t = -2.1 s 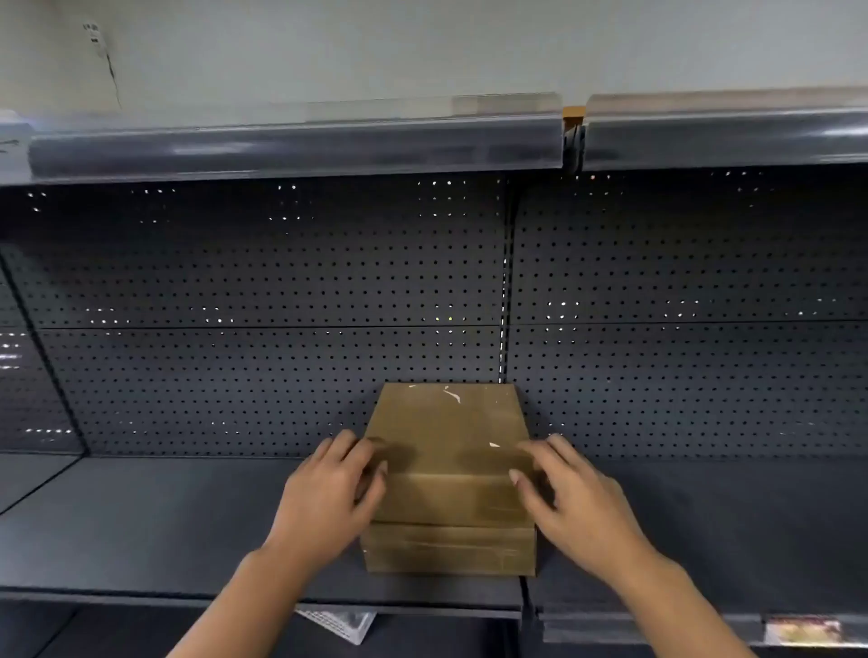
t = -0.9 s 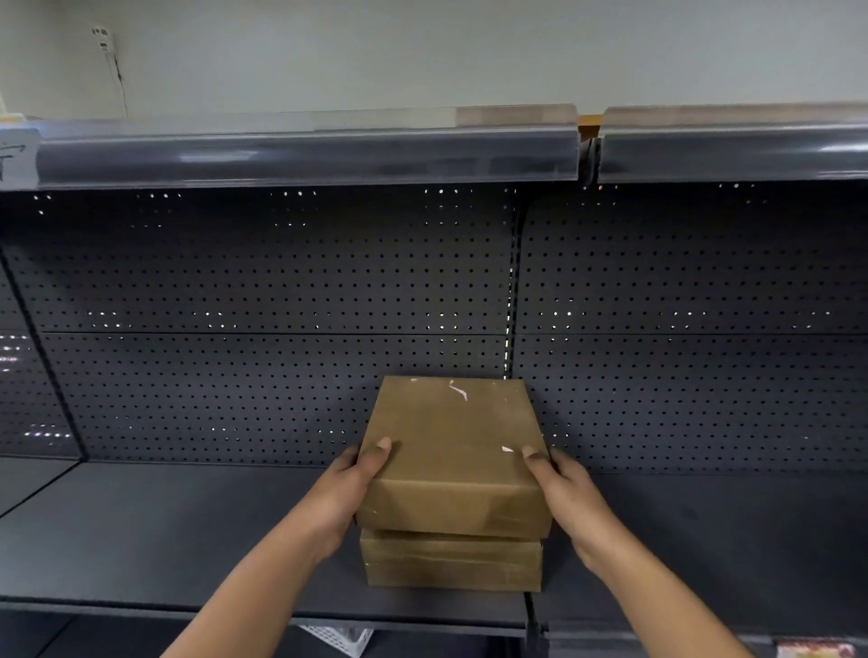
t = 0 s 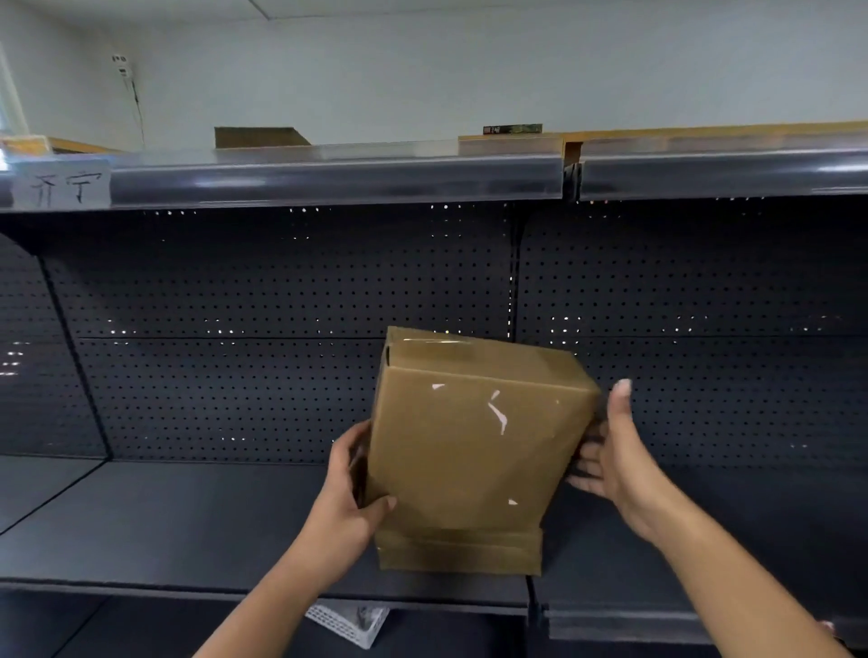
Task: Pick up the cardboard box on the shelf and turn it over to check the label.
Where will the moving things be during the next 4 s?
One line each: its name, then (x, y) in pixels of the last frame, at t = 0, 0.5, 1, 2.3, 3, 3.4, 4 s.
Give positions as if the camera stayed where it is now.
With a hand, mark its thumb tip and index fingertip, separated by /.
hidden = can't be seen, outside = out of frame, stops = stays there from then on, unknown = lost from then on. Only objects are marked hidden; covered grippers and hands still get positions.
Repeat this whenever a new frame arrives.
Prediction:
cardboard box labeled 汶上: (475, 431) (491, 421) (515, 444) (501, 422) (489, 410) (482, 390) (487, 393)
left hand: (392, 500)/(375, 426) (409, 432)/(402, 378) (421, 437)/(405, 358) (415, 474)/(388, 401) (408, 448)/(397, 411) (390, 433)/(380, 390) (396, 437)/(376, 382)
right hand: (621, 381)/(576, 405) (622, 432)/(582, 444) (635, 402)/(582, 436) (595, 407)/(573, 391) (579, 420)/(583, 372) (588, 447)/(595, 362) (602, 462)/(604, 376)

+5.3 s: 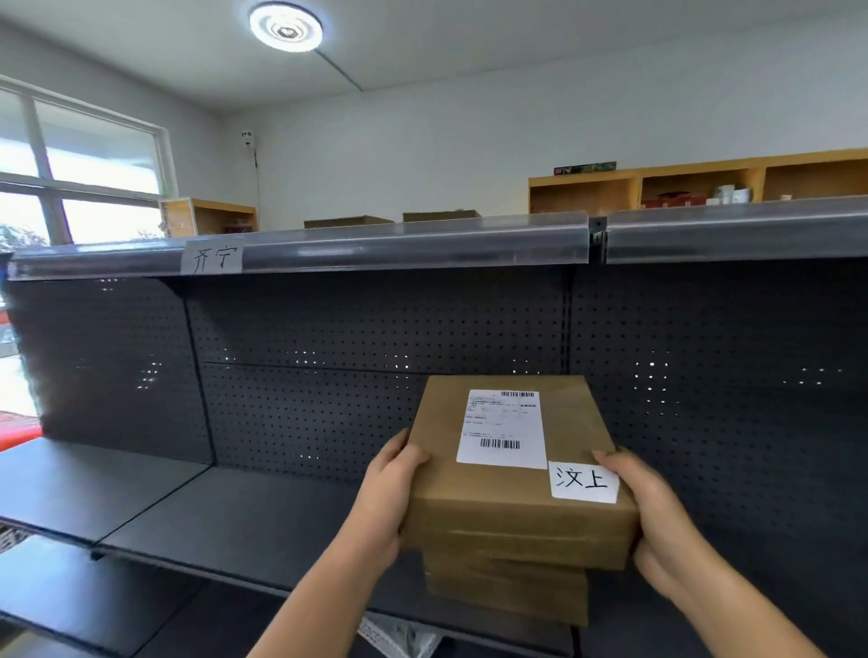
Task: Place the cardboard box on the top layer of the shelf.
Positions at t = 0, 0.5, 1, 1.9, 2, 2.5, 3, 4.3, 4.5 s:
cardboard box labeled 汶上: (515, 469) (560, 482) (694, 518) outside outside outside outside (867, 194) outside
left hand: (428, 452)/(429, 430) (461, 489)/(453, 443) (586, 507)/(557, 449) outside outside outside outside outside outside
right hand: (594, 456)/(576, 453) (655, 495)/(630, 469) outside/(828, 536) outside outside unknown

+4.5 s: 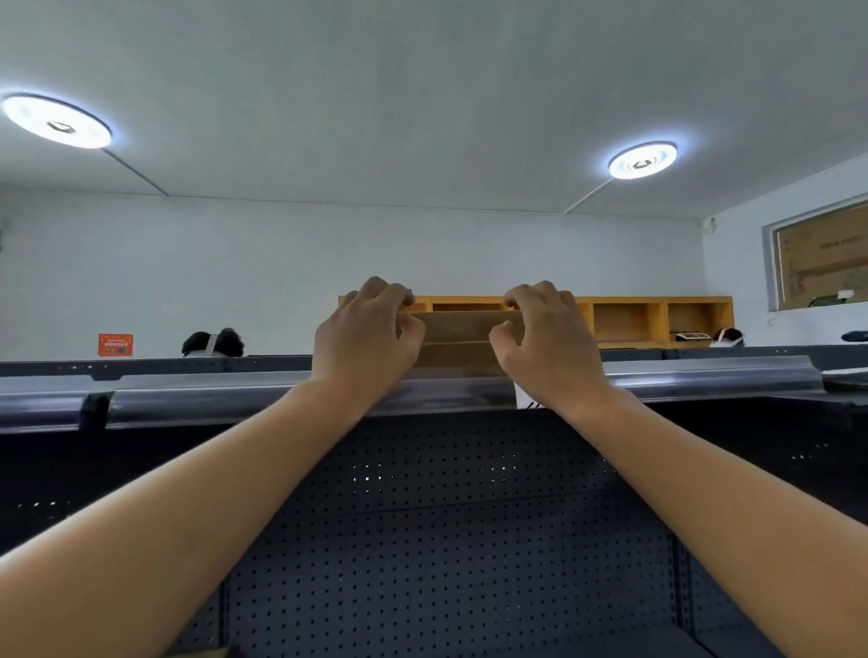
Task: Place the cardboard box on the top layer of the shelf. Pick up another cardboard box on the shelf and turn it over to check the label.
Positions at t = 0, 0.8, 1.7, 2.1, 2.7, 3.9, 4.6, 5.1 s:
cardboard box labeled 汶上: (456, 345) (459, 323) stops
cardboard box labeled 济宁: (201, 653) (201, 653) (201, 653) (201, 653) outside outside outside outside
left hand: (408, 308)/(410, 292) (307, 503)/(326, 470) outside outside outside outside outside outside
right hand: (500, 324)/(505, 304) (465, 477)/(458, 435) outside/(218, 656) outside outside outside/(155, 631) (143, 610)/(167, 585) outside/(172, 609)

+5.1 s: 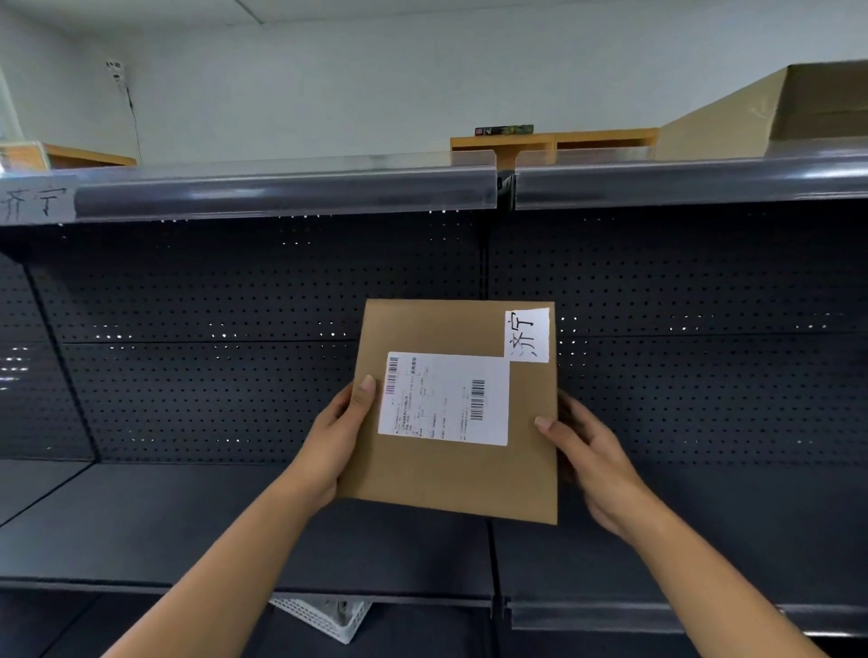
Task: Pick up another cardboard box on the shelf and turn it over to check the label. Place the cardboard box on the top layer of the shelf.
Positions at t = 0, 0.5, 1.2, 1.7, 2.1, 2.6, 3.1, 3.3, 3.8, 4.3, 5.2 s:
cardboard box labeled 济宁: (454, 410) (455, 385) (475, 417) (472, 442) (485, 472) (489, 478) (488, 478) (489, 457) (467, 454) (384, 459) outside
left hand: (374, 375)/(386, 378) (444, 444)/(416, 419) (392, 403)/(384, 398) (382, 447)/(354, 406) (384, 488)/(368, 429) (388, 490)/(376, 438) (390, 460)/(387, 440) (384, 449)/(384, 423) (367, 458)/(362, 419) (266, 477)/(254, 428) outside
right hand: (538, 420)/(536, 387) (513, 432)/(535, 399) (586, 407)/(577, 384) (581, 447)/(585, 406) (603, 488)/(606, 438) (604, 497)/(607, 446) (605, 483)/(599, 447) (603, 466)/(603, 430) (562, 479)/(560, 432) (474, 479)/(479, 428) outside/(12, 346)

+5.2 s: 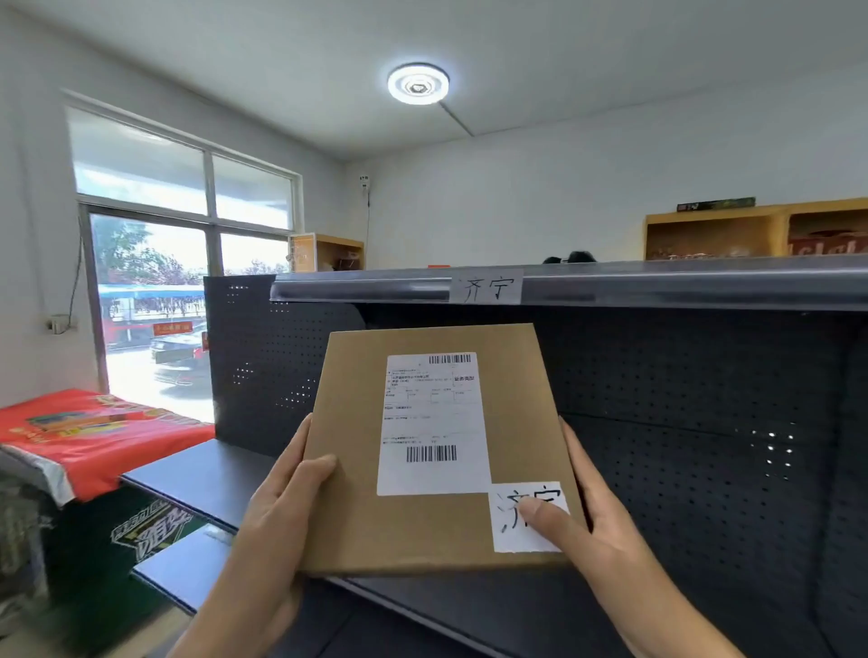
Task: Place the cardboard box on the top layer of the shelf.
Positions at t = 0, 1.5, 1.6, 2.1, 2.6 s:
cardboard box labeled 济宁: (441, 450) (465, 208) (477, 203) (504, 249) (500, 247)
left hand: (333, 456)/(332, 412) (402, 188)/(412, 196) (414, 183)/(419, 190) (453, 232)/(451, 235) (440, 213)/(437, 216)
right hand: (519, 504)/(548, 404) (526, 160)/(537, 191) (537, 151)/(550, 188) (551, 203)/(568, 235) (577, 201)/(586, 212)

